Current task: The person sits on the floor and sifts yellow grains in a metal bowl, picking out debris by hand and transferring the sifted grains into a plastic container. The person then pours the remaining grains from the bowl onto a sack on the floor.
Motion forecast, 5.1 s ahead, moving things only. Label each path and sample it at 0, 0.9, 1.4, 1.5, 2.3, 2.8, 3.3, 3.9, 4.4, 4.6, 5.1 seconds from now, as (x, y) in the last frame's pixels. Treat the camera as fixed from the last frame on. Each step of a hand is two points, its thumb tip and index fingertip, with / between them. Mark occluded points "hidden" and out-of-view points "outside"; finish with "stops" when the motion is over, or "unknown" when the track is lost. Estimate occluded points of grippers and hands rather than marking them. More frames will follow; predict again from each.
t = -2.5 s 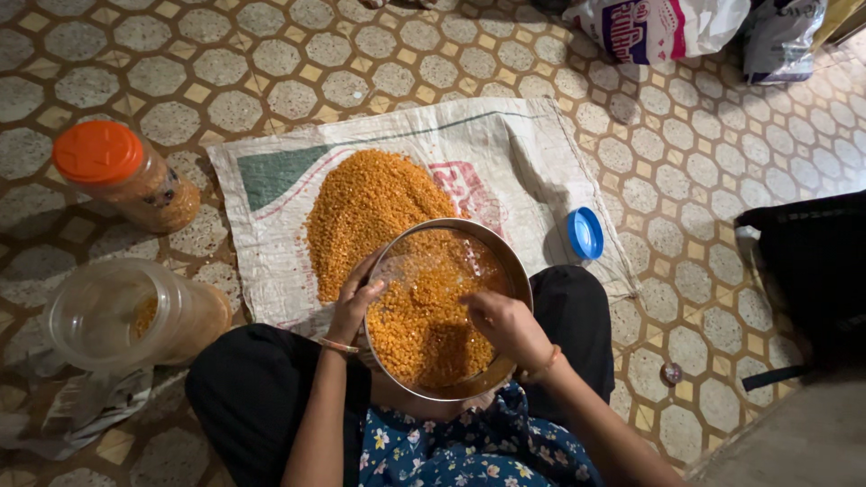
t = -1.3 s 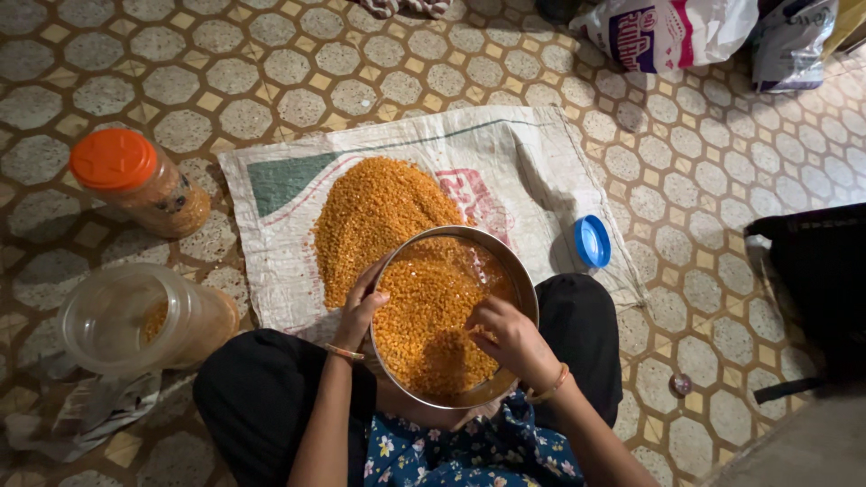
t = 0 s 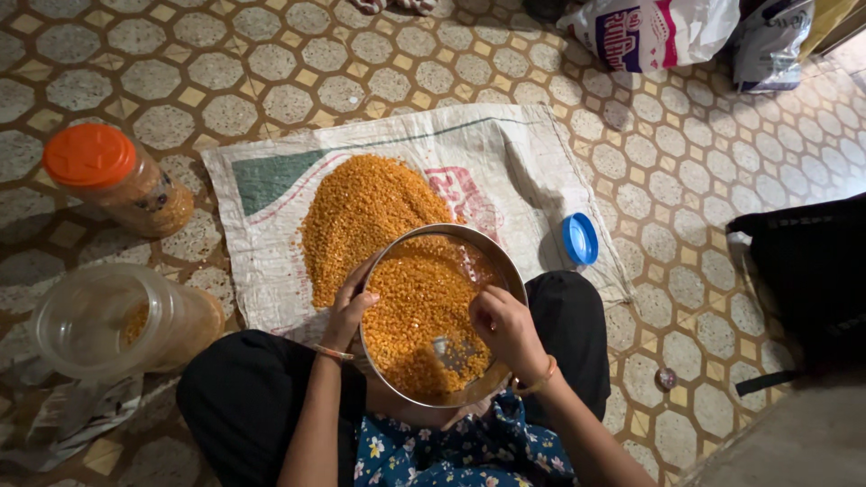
round metal sieve bowl: (442, 315) (444, 314) (445, 313) (445, 314) (439, 303) (418, 273) (409, 269) (413, 240) (429, 193) (415, 176) (233, 137)
open clear plastic container: (126, 322) (126, 322) (126, 322) (126, 322) (126, 322) (126, 322) (126, 322) (126, 322) (114, 316) (129, 286) (165, 289)
left hand: (372, 298)/(377, 257) (374, 295)/(378, 256) (374, 294)/(378, 256) (375, 293)/(378, 255) (368, 270)/(370, 252) (337, 270)/(344, 283) (329, 275)/(333, 271) (329, 252)/(328, 244) (184, 305)/(173, 301) (193, 281)/(187, 275) (70, 206)/(69, 183)
right hand: (474, 316)/(476, 313) (474, 287)/(478, 258) (420, 359)/(409, 343) (442, 343)/(441, 332) (474, 334)/(468, 312) (473, 290)/(473, 280) (494, 276)/(482, 252) (475, 283)/(464, 278) (479, 255)/(475, 247) (465, 244)/(464, 234) (336, 207)/(332, 163)

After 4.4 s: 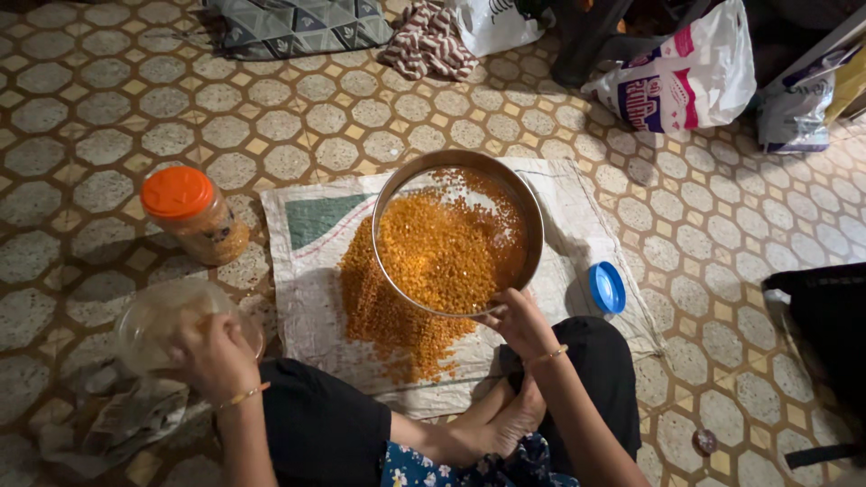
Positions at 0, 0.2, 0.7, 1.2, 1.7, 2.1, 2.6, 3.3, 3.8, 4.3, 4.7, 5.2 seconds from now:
round metal sieve bowl: (457, 234) (446, 218) (296, 181) (147, 172) (97, 172) (198, 112) (243, 123) (266, 120) (267, 136) (274, 145) (279, 192) (270, 177)
open clear plastic container: (183, 329) (198, 303) (225, 308) (225, 308) (229, 306) (291, 257) (288, 250) stops
left hand: (237, 325)/(228, 321) (246, 305)/(242, 299) (168, 233)/(166, 216) (27, 260)/(67, 254) (12, 272)/(34, 274) (125, 220)/(130, 227) (177, 207)/(183, 206) (165, 209)/(174, 188) (168, 214)/(170, 191) (186, 191)/(189, 186) (218, 198)/(196, 184) (230, 201)/(189, 199)
right hand: (503, 293)/(499, 285) (490, 282)/(489, 273) (375, 242)/(374, 205) (269, 192)/(248, 199) (244, 317)/(262, 288) (310, 258)/(330, 240) (380, 157)/(336, 155) (368, 145)/(351, 141) (375, 150)/(345, 136) (374, 147)/(345, 131) (341, 146)/(313, 133) (387, 158)/(356, 133)

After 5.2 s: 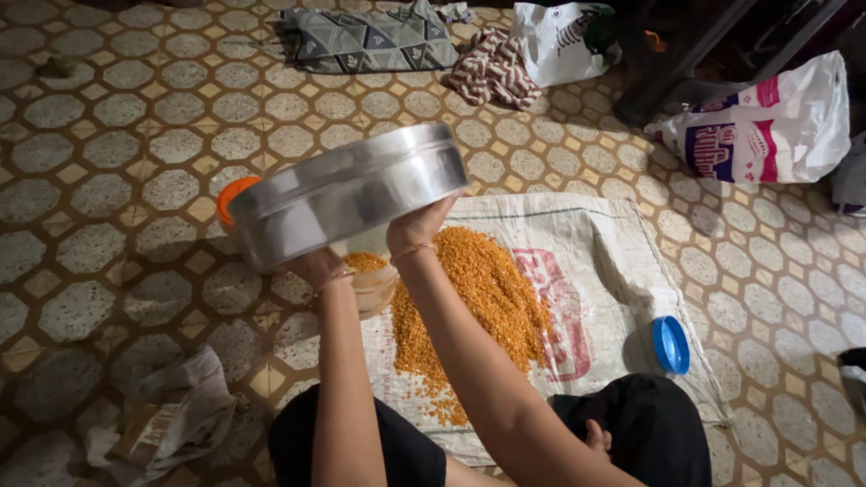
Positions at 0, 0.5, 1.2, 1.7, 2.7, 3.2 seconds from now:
round metal sieve bowl: (348, 196) (317, 176) (369, 199) (362, 187) (376, 179) (379, 176)
left hand: (307, 217)/(267, 211) (277, 221)/(255, 224) (293, 214)/(286, 196) (296, 216)/(289, 211) (307, 222)/(303, 212) (310, 221)/(319, 226)
right hand: (465, 188)/(434, 160) (386, 180)/(420, 161) (434, 190)/(429, 186) (423, 194)/(418, 194) (387, 213)/(384, 212) (339, 232)/(325, 225)

